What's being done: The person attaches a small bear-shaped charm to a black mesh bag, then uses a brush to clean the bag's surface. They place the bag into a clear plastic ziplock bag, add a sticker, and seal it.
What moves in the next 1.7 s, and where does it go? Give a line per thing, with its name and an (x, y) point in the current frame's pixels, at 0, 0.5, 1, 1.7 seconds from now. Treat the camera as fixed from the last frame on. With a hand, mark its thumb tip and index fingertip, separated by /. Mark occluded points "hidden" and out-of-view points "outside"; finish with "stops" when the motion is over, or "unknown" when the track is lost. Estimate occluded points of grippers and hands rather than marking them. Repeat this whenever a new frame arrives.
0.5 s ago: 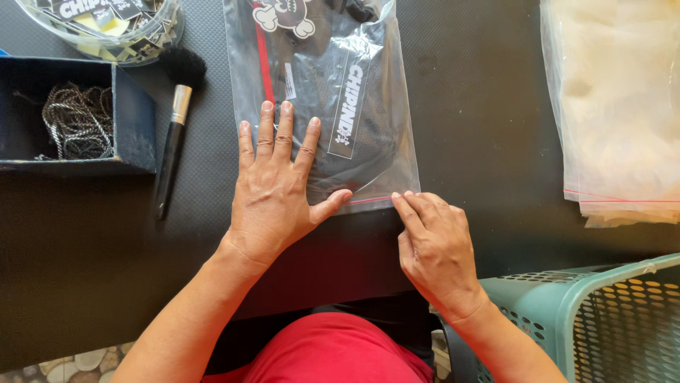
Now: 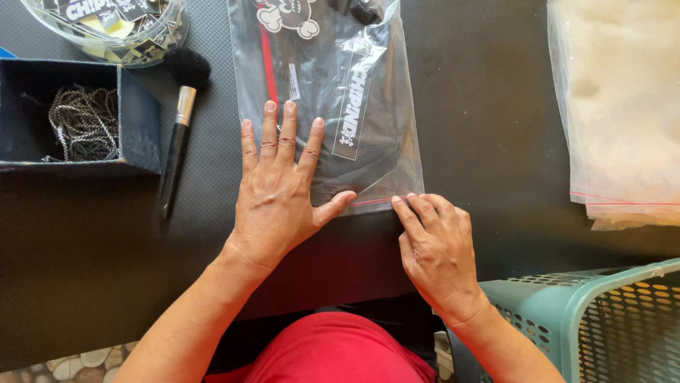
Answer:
left hand: (357, 194)/(320, 118) (368, 211)/(374, 184) (377, 225)/(377, 194) (378, 225)/(376, 205)

